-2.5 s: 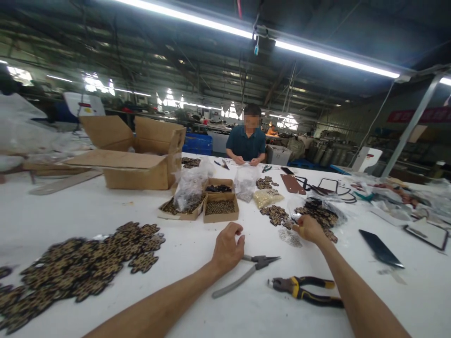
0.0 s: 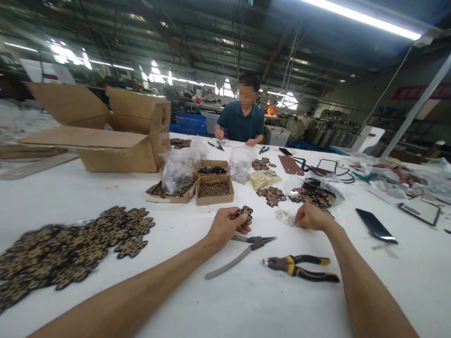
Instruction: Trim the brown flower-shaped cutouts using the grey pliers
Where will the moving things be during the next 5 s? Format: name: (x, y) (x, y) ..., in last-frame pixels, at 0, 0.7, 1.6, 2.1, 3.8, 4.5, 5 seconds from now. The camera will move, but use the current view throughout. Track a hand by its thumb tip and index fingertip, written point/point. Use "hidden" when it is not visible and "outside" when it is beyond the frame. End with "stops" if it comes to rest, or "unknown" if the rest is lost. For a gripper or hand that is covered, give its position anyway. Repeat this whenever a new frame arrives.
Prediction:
grey-handled pliers: (247, 248) (247, 248) (247, 248) (247, 254) hidden (263, 211) (264, 205)
brown flower-shaped cutout: (245, 216) (242, 217) (235, 224) (230, 217) hidden (232, 215) (232, 215)
left hand: (249, 215)/(248, 220) (249, 215)/(247, 215) (251, 226)/(248, 227) (236, 224)/(237, 224) (236, 223)/(238, 222) (242, 215)/(242, 218) (246, 222)/(244, 221)
right hand: (301, 225)/(298, 226) (303, 227)/(302, 229) (248, 227)/(252, 230) (251, 269)/(243, 241) unknown

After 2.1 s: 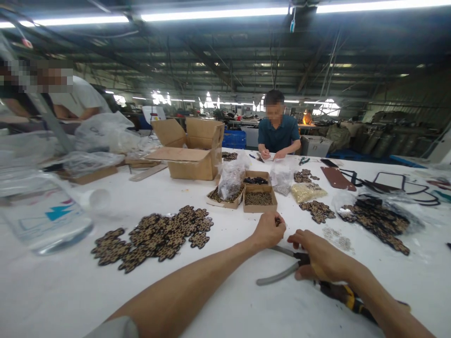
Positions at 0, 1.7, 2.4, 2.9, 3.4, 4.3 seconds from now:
grey-handled pliers: (295, 262) hidden (312, 220) (313, 214) (312, 218) (312, 219)
brown flower-shaped cutout: (278, 221) hidden (283, 219) (283, 219) (281, 219) (283, 230)
left hand: (285, 228)/(285, 229) (288, 226)/(289, 226) (293, 220)/(293, 223) (297, 227)/(295, 227) (294, 230)/(293, 224) (301, 231)/(295, 229)

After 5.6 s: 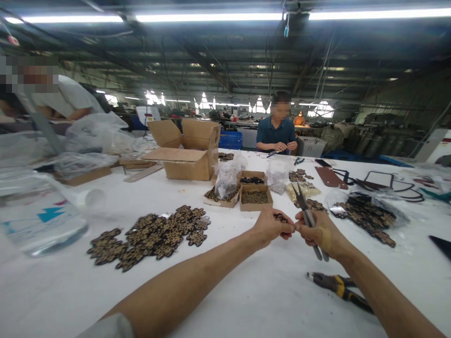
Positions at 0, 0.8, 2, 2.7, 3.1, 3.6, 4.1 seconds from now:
grey-handled pliers: (308, 217) (308, 215) (307, 215) (308, 215) (306, 217) (305, 218) (293, 229)
brown flower-shaped cutout: (282, 222) (277, 217) (280, 222) (278, 217) (275, 214) (276, 214) (261, 199)
left hand: (297, 231)/(294, 226) (294, 224)/(288, 221) (294, 226)/(292, 225) (291, 226)/(290, 224) (287, 219)/(285, 219) (289, 221)/(287, 220) (271, 203)/(270, 203)
right hand: (295, 226)/(299, 219) (293, 224)/(299, 216) (294, 226)/(300, 219) (295, 223)/(300, 217) (297, 215)/(296, 219) (293, 218)/(294, 222) (288, 231)/(285, 227)

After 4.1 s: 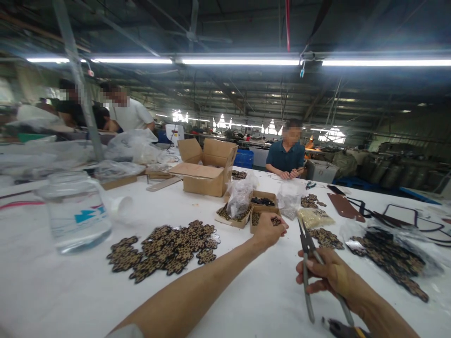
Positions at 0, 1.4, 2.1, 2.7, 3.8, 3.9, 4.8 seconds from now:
grey-handled pliers: (311, 258) (301, 261) (299, 262) (301, 260) (315, 258) stops
brown flower-shaped cutout: (277, 222) (277, 220) (277, 221) (281, 239) (273, 251) stops
left hand: (287, 227)/(286, 226) (288, 224)/(289, 223) (291, 222)/(290, 222) (291, 235)/(288, 242) (306, 292)/(300, 259) stops
right hand: (307, 260)/(303, 255) (312, 287)/(291, 255) (305, 283)/(290, 257) (298, 268)/(292, 255) (302, 243)/(308, 250) stops

